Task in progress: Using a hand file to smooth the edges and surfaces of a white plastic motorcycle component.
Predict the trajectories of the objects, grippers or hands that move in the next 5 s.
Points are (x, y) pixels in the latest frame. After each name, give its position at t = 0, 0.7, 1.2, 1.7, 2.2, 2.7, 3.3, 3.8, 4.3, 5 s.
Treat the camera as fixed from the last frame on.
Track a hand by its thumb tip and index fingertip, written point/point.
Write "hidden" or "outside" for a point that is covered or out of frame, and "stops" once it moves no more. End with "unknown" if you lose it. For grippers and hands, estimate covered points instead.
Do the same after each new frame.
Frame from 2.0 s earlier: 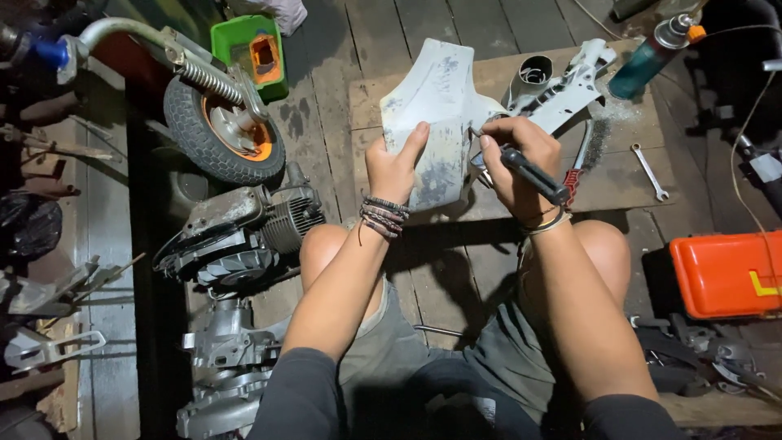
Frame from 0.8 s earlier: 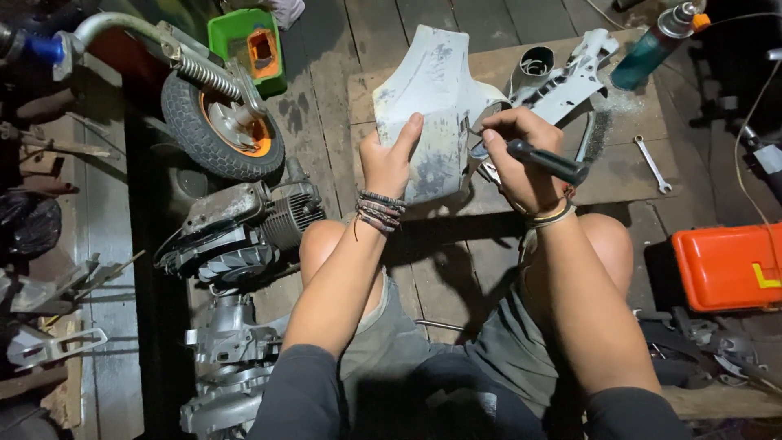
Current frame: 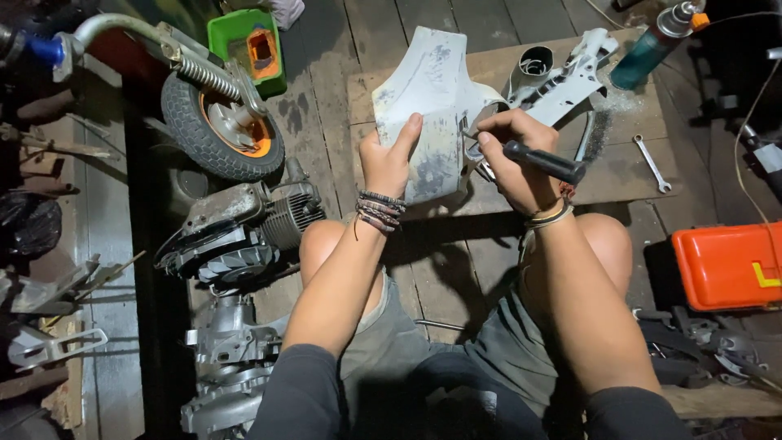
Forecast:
black-handled hand file: (523, 153) (521, 153) (517, 156) (542, 149) (531, 154) (536, 123) (526, 142) (550, 145) (532, 150) (527, 150)
left hand: (421, 112)/(416, 124) (424, 114)/(420, 129) (424, 116)/(419, 130) (414, 110)/(408, 126) (431, 116)/(422, 133) (420, 105)/(413, 124) (420, 108)/(409, 129) (424, 97)/(421, 106) (431, 104)/(428, 114) (433, 110)/(426, 127)
right hand: (485, 128)/(481, 122) (488, 122)/(484, 118) (484, 127)/(479, 122) (512, 114)/(511, 106) (499, 122)/(497, 116) (495, 115)/(493, 106) (487, 118)/(483, 112) (515, 112)/(508, 108) (495, 120)/(493, 115) (492, 123)/(486, 120)

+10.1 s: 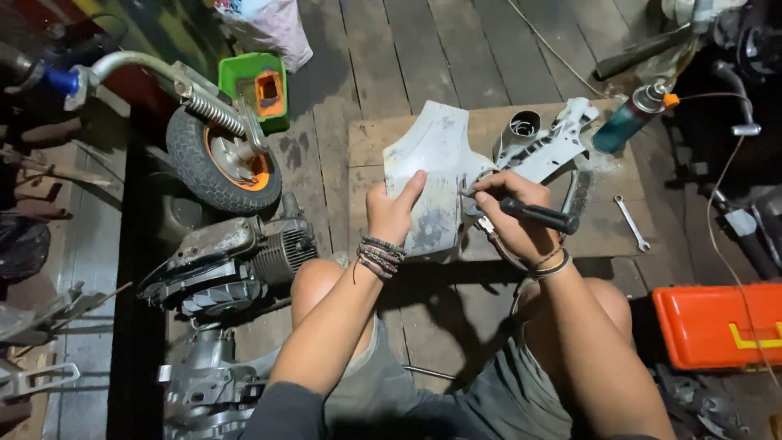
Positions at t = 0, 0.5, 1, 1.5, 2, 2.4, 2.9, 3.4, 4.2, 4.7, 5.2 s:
white plastic motorcycle cover with gray scuffs: (433, 176) (436, 176) (436, 169) (432, 167) (425, 170) (393, 180) (407, 172) (423, 174) (424, 191) (426, 195) (427, 207)
black-handled hand file: (519, 209) (520, 207) (523, 206) (528, 208) (516, 204) (486, 208) (492, 210) (502, 210) (495, 211) (495, 213) (503, 216)
left hand: (426, 172)/(419, 190) (427, 172)/(419, 190) (427, 166)/(422, 178) (426, 166)/(420, 182) (418, 168)/(412, 181) (383, 181)/(380, 196) (399, 171)/(397, 180) (413, 173)/(407, 180) (422, 182)/(410, 188) (423, 183)/(415, 193) (422, 194)/(414, 203)
right hand: (482, 189)/(476, 184) (481, 188)/(476, 183) (488, 182)/(484, 175) (492, 182)/(486, 177) (481, 181)/(474, 175) (448, 190)/(443, 185) (458, 182)/(452, 180) (469, 183)/(464, 178) (462, 199)/(458, 194) (466, 200)/(463, 195) (473, 203)/(470, 197)

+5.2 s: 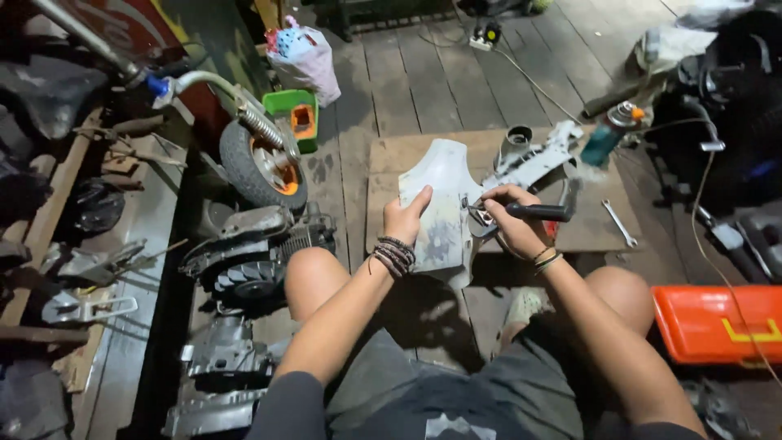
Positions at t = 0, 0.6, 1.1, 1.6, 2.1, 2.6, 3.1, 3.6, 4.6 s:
white plastic motorcycle cover with gray scuffs: (440, 203) (431, 204) (432, 187) (436, 193) (435, 207) (431, 203) (428, 199) stops
black-handled hand file: (519, 210) (493, 210) (507, 199) (509, 201) (509, 222) (498, 222) (501, 220) (511, 218) (503, 224)
left hand: (434, 190)/(426, 199) (426, 191)/(418, 201) (428, 176)/(417, 180) (428, 184)/(424, 186) (431, 195)/(426, 200) (425, 193)/(421, 199) (421, 190)/(418, 197) (416, 187)/(414, 190) (425, 191)/(421, 199)
right hand: (488, 198)/(484, 192) (465, 196)/(461, 192) (479, 181)/(477, 178) (476, 185)/(470, 182) (477, 206)/(472, 194) (472, 208)/(463, 195) (471, 204)/(464, 191) (477, 200)/(471, 187) (473, 201)/(464, 198)

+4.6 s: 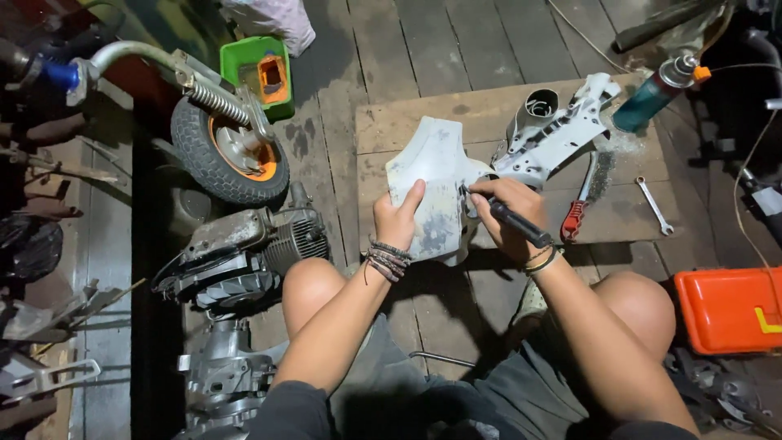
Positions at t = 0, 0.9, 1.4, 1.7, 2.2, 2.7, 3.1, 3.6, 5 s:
black-handled hand file: (505, 214) (503, 214) (505, 212) (504, 212) (503, 213) (502, 212) (503, 211) (505, 211) (526, 214)
right hand: (475, 190)/(465, 187) (473, 193)/(466, 191) (475, 190)/(466, 185) (475, 190)/(468, 185) (475, 192)/(466, 188) (472, 193)/(466, 190) (472, 193)/(468, 189) (476, 189)/(468, 186) (490, 195)/(483, 189)

